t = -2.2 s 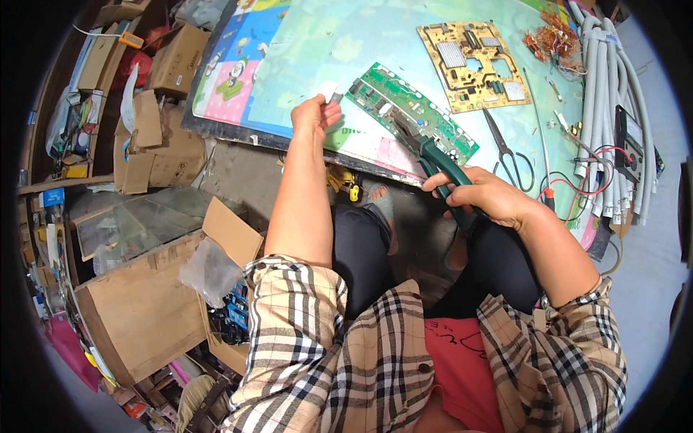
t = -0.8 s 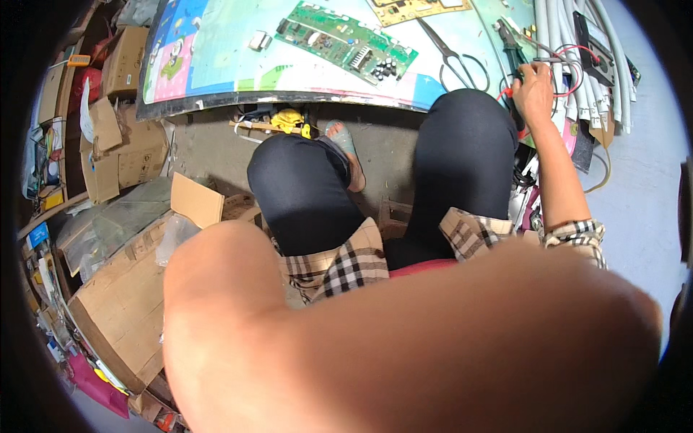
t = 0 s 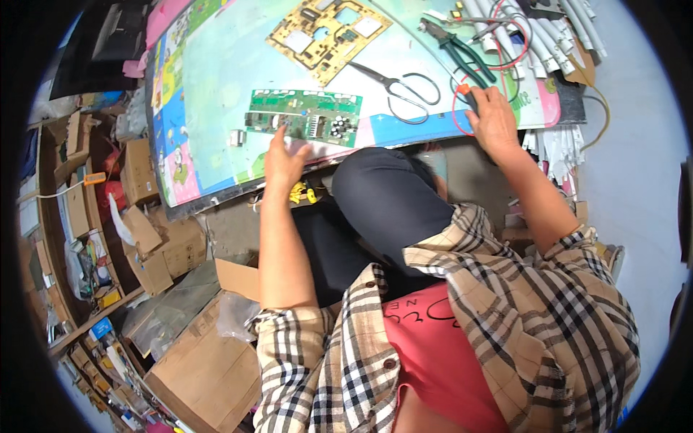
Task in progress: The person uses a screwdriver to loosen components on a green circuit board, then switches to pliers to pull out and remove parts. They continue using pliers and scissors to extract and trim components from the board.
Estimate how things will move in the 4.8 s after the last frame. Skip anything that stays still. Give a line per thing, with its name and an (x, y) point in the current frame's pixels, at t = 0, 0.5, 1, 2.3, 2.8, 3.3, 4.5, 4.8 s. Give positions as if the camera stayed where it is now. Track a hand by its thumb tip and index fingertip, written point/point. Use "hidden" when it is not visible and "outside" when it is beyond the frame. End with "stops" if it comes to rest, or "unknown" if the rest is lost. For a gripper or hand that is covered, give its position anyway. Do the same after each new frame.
long screwdriver with red and black handle: (443, 66) (462, 118) (432, 160) (429, 145) stops
left hand: (306, 148)/(282, 128) (317, 131)/(305, 124) (316, 126)/(309, 130) (315, 126)/(313, 134) stops
right hand: (470, 112)/(471, 88) (498, 155)/(501, 142) (490, 195)/(491, 181) (490, 157)/(488, 173) (485, 167)/(486, 169) (526, 145)/(508, 151) (517, 154)/(507, 161) (518, 157)/(507, 161)

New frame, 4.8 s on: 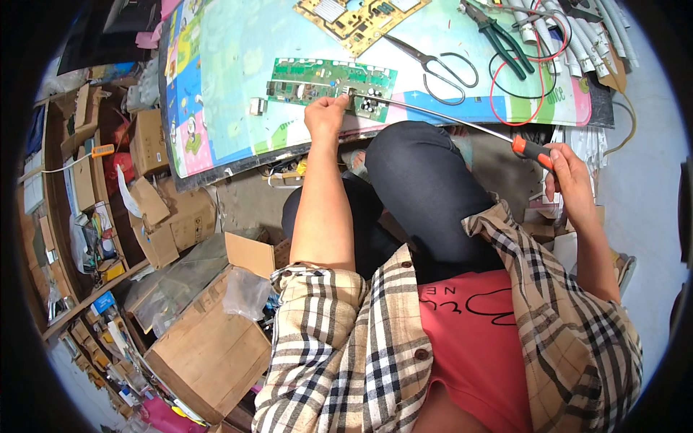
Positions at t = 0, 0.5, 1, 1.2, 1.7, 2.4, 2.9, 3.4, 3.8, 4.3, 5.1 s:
left hand: (347, 96)/(342, 107) (347, 90)/(341, 106) (343, 99)/(342, 104) (342, 103)/(341, 105) (348, 100)/(347, 101) (351, 98)/(351, 99) (351, 99)/(351, 99) (353, 99)/(351, 100) (356, 97)/(350, 102) (356, 97)/(350, 102) (364, 91)/(349, 102)
right hand: (555, 151)/(543, 154) (550, 158)/(538, 163) (549, 153)/(539, 147) (533, 166)/(524, 173) (475, 141)/(483, 151) (477, 135)/(490, 139) (473, 134)/(487, 138) (472, 133)/(488, 136) (472, 132)/(487, 136) (469, 125)/(484, 129) (471, 123)/(477, 123)

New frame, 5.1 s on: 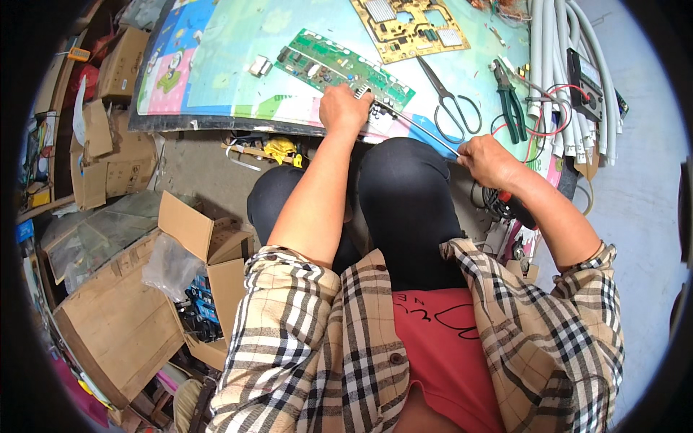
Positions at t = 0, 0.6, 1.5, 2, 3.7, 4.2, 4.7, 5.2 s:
long screwdriver with red and black handle: (458, 156) (459, 158) (461, 154) (449, 163) (457, 152) (457, 152) (486, 126) (472, 107)
left hand: (370, 97)/(350, 101) (353, 99)/(352, 100) (360, 99)/(353, 102) (361, 100)/(352, 103) (363, 102)/(351, 103) (359, 105)/(353, 102) (368, 100)/(353, 101) (368, 102)/(351, 100)
right hand: (461, 161)/(464, 162) (460, 161)/(470, 165) (460, 153)/(470, 157) (451, 164)/(462, 167) (453, 159)/(461, 153) (451, 152)/(458, 148) (473, 118)/(486, 120) (469, 80)/(477, 79)

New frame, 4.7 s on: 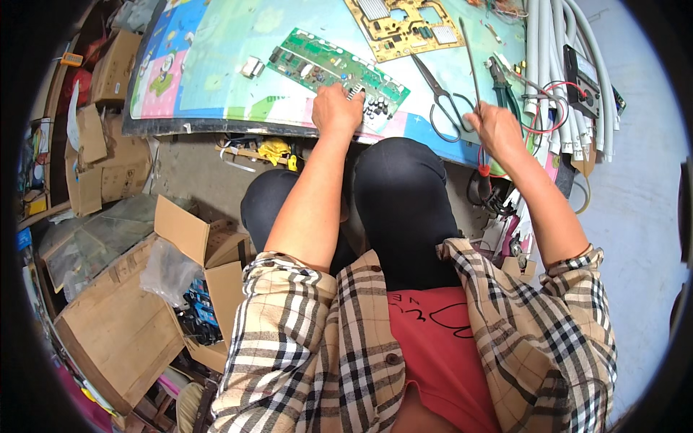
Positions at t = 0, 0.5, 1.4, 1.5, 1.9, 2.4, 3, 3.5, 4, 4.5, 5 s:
green-handled pliers: (502, 89) (502, 89) (502, 89) (502, 89) (513, 93) (477, 70) (368, 79) (350, 84) (334, 88) (329, 79) (319, 82)
long screwdriver with red and black handle: (480, 122) (464, 103) stops
left hand: (360, 99)/(345, 99) (360, 101)/(343, 99) (358, 99)/(344, 99) (357, 102)/(344, 99) (353, 117)/(331, 103) (375, 146)/(370, 119) (384, 128)/(381, 97) (388, 123)/(380, 93) (388, 120)/(385, 92) (391, 127)/(387, 94) (391, 129)/(387, 97)
right hand: (467, 115)/(480, 116) (462, 77)/(471, 75) (500, 117)/(522, 99) (505, 117)/(524, 100) (514, 114)/(515, 111) (492, 101)/(490, 96) (415, 65)/(407, 44) (393, 67)/(378, 47) (368, 67)/(345, 59) (359, 56)/(350, 48) (362, 75)/(353, 63)

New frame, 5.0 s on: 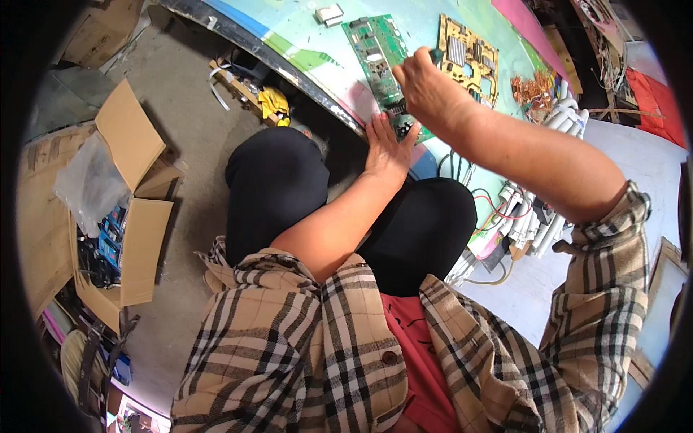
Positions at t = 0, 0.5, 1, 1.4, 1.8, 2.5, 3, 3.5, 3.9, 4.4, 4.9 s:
green-handled pliers: (415, 87) (428, 110) (425, 102) (426, 93) (424, 97) (424, 102) (427, 105) (420, 103) (431, 100) (438, 93) (427, 90)
left hand: (399, 150)/(413, 122) (398, 145)/(412, 123) (398, 148)/(414, 119) (401, 151)/(415, 122) (402, 144)/(415, 120) (403, 147)/(417, 121) (401, 146)/(414, 120) (398, 141)/(415, 118) (446, 128)/(425, 89) (446, 113)/(425, 86) (442, 110)/(425, 79)
right hand: (429, 100)/(427, 85) (439, 126)/(441, 101) (441, 109)/(441, 91) (441, 93)/(434, 76) (436, 111)/(433, 92) (455, 95)/(443, 76) (451, 102)/(443, 82) (448, 93)/(435, 73) (450, 101)/(439, 79) (442, 106)/(469, 59) (430, 84)/(433, 56)

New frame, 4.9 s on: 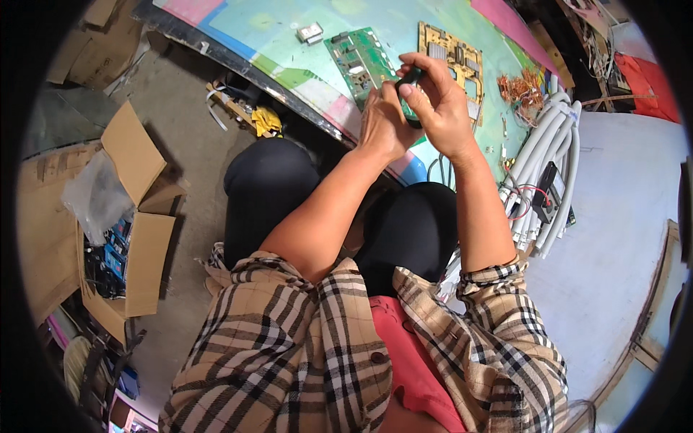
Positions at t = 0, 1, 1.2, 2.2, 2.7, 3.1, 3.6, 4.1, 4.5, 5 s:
green-handled pliers: (407, 97) (407, 146) (406, 146) (416, 148) (396, 72) (395, 73) (391, 74) (432, 76) (410, 96) (411, 102)
green circuit board: (369, 81) (369, 81) (369, 81) (369, 81) (381, 93) (382, 95) (380, 98) (389, 93) (375, 92) (373, 90)
small finned silver heat sink: (382, 120) (382, 120) (382, 120) (382, 120) (384, 116) (386, 113) (384, 118) (370, 93) (358, 73) (380, 68)
left hand: (425, 116)/(406, 86) (434, 150)/(424, 121) (434, 152)/(425, 127) (437, 151)/(433, 126) (427, 94)/(407, 56) (416, 74)/(398, 50) (418, 67)/(403, 51) (451, 95)/(449, 56) (421, 117)/(447, 98) (417, 123)/(424, 118)
right hand: (403, 90)/(405, 62) (426, 149)/(431, 144) (425, 156)/(434, 152) (431, 153)/(441, 142) (403, 40)/(400, 33) (397, 14)/(392, 20) (381, 12)/(380, 22) (460, 44)/(462, 36) (444, 122)/(456, 104) (424, 146)/(425, 141)

